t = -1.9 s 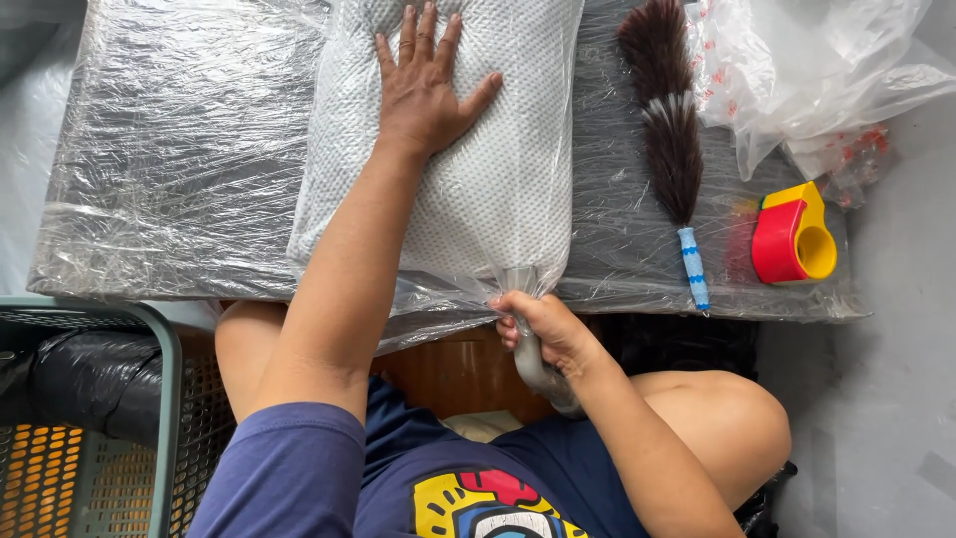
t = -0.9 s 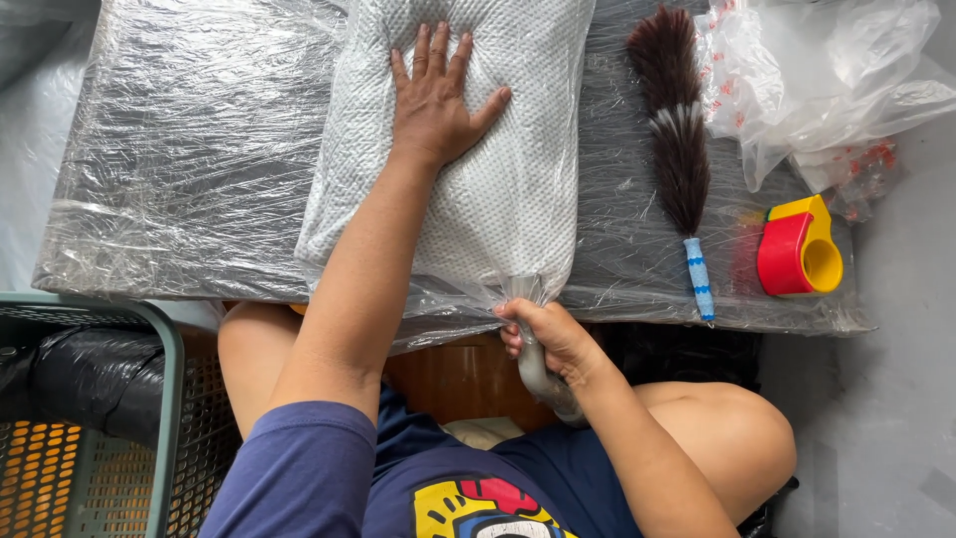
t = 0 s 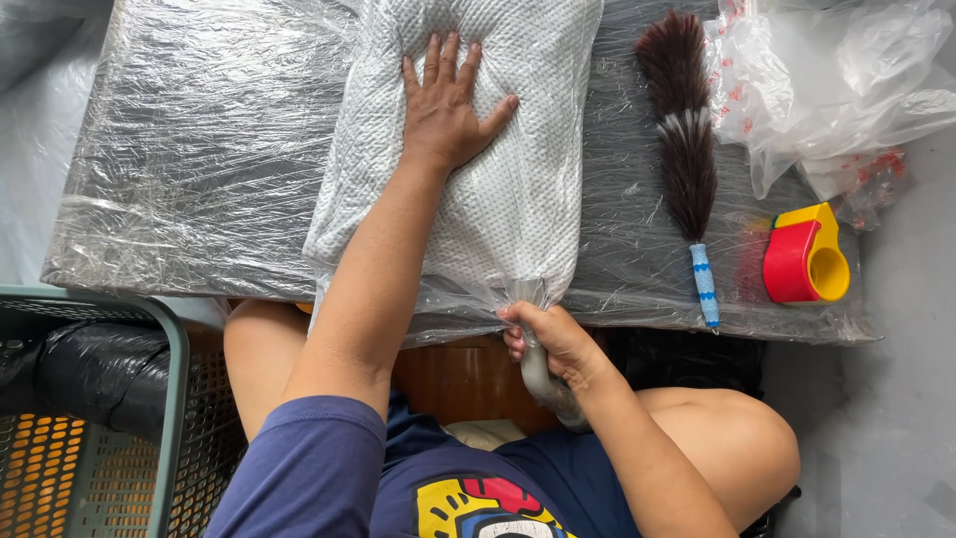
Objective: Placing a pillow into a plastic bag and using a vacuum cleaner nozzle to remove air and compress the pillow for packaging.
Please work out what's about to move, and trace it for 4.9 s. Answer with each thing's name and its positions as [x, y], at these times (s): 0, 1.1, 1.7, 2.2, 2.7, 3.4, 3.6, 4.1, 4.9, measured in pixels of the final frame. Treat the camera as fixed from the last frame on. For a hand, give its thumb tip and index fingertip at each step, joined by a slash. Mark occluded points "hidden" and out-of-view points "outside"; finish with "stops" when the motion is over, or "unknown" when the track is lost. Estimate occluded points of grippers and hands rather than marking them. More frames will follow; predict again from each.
white pillow in clear plastic bag: [460, 139] [458, 141] [457, 140] [456, 142] [460, 121] [462, 103] [460, 97] [468, 94] [472, 112]
left hand: [515, 98]/[476, 41] [515, 102]/[476, 46] [514, 103]/[476, 47] [514, 103]/[475, 51] [552, 49]/outside [593, 25]/outside [590, 40]/outside [602, 13]/outside [452, 95]/[382, 49]

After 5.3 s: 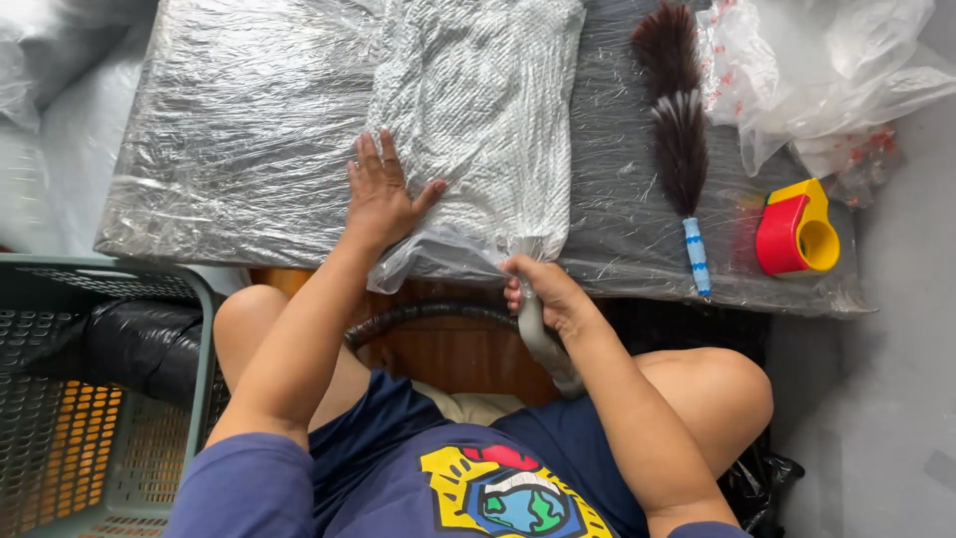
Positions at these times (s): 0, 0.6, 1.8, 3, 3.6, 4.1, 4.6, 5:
gray vacuum nozzle with hose: [530, 317] [536, 330] [531, 336] [528, 331] [528, 331] [528, 331] [528, 333] [531, 343]
left hand: [448, 187]/[382, 133] [446, 181]/[379, 139] [447, 237]/[403, 159] [449, 260]/[402, 165] [451, 259]/[403, 164] [462, 231]/[402, 165] [437, 160]/[369, 142] [434, 159]/[374, 159]
right hand: [503, 268]/[510, 275] [506, 274]/[522, 291] [506, 289]/[525, 305] [501, 288]/[513, 300] [503, 290]/[514, 301] [502, 287]/[515, 302] [503, 287]/[515, 299] [504, 301]/[516, 315]

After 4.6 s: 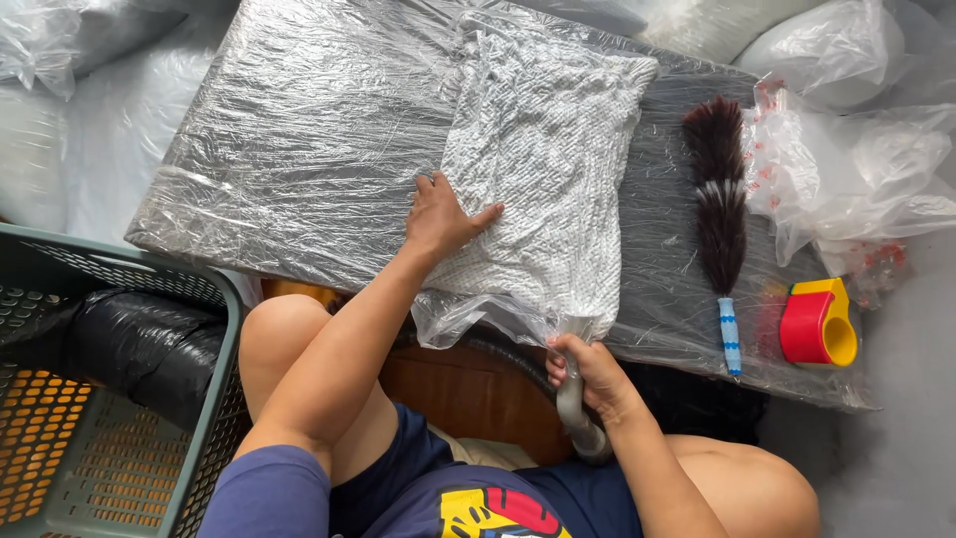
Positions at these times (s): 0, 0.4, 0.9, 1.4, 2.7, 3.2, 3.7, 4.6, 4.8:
white pillow in clear plastic bag: [538, 176] [534, 184] [535, 187] [538, 178] [532, 178] [533, 182] [525, 198] [522, 203] [522, 205]
gray vacuum nozzle with hose: [569, 392] [574, 404] [574, 400] [572, 396] [572, 399] [576, 391] [580, 400] [569, 411] [565, 414]
left hand: [507, 209]/[435, 178] [506, 209]/[438, 196] [524, 80]/[450, 102] [525, 54]/[456, 25] [605, 105]/[624, 98] [640, 242]/[628, 236] [627, 256]/[588, 244] [578, 252]/[557, 177] [577, 251]/[556, 177]
right hand: [549, 341]/[560, 355] [550, 357]/[561, 373] [548, 360]/[563, 374] [543, 360]/[558, 378] [537, 367]/[552, 382] [544, 359]/[557, 372] [551, 359]/[567, 373] [535, 365]/[553, 375] [532, 369]/[549, 378]

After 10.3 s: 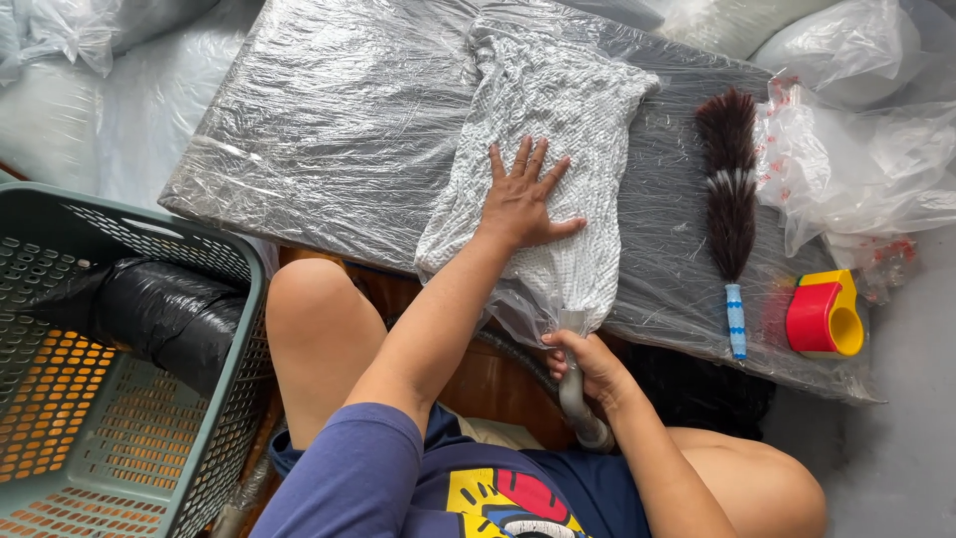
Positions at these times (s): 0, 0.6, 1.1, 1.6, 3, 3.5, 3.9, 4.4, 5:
left hand: [587, 226]/[568, 161] [588, 228]/[569, 162] [590, 217]/[567, 161] [535, 56]/[484, 56] [644, 89]/[628, 60] [563, 98]/[499, 61] [551, 176]/[481, 129] [616, 234]/[603, 164] [504, 205]/[434, 171]

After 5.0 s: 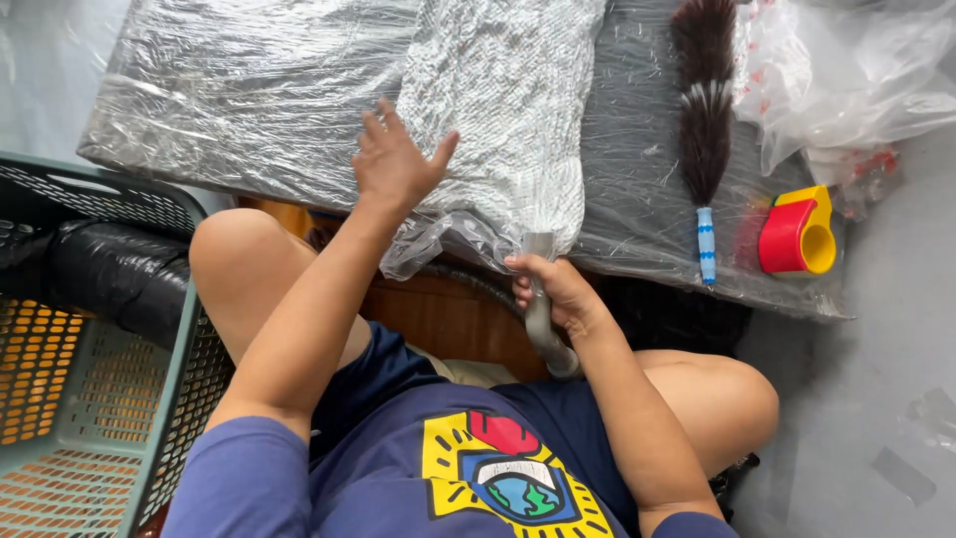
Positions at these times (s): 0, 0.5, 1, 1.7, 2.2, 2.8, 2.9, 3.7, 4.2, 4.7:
white pillow in clear plastic bag: [496, 97] [488, 67] [479, 84] [473, 60] [483, 62] [493, 53] [494, 52] [491, 53] [490, 51] [520, 75]
gray vacuum nozzle with hose: [538, 308] [524, 278] [512, 273] [497, 275] [500, 278] [501, 277] [501, 278] [503, 278] [521, 297] [423, 306]
left hand: [456, 134]/[378, 101] [433, 90]/[397, 89] [501, 241]/[494, 254] [505, 227]/[511, 292] [507, 232]/[508, 293] [524, 248]/[502, 256] [525, 252]/[504, 260] [529, 273]/[504, 270] [532, 321]/[509, 297] [426, 285]/[434, 304]
right hand: [505, 262]/[523, 270] [495, 221]/[511, 237] [491, 204]/[501, 225] [496, 195]/[476, 228] [500, 206]/[494, 231] [495, 187]/[502, 209] [497, 186]/[503, 208] [494, 181]/[498, 197] [532, 167]/[555, 176] [576, 172]/[585, 173]

